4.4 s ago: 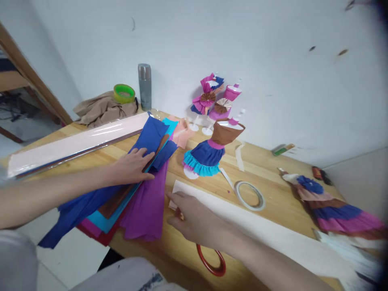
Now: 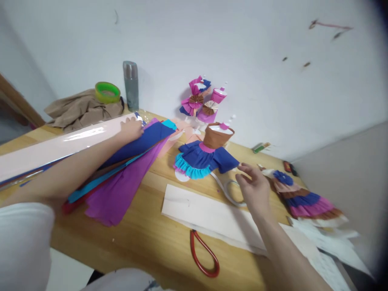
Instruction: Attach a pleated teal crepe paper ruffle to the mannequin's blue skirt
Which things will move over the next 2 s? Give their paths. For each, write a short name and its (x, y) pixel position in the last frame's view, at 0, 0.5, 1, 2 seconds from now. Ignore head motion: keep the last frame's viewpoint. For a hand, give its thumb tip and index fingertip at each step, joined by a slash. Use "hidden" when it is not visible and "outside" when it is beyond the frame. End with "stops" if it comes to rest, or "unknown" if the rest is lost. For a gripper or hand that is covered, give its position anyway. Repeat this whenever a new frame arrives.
folded pale pink crepe paper strip: (223, 220) (223, 220) (223, 220) (202, 241)
left hand: (143, 130)/(140, 124) (148, 149)/(153, 141) (166, 213)/(180, 213) unknown
right hand: (236, 173)/(236, 168) (208, 201)/(201, 198) (210, 203)/(203, 202) (244, 202)/(236, 193)

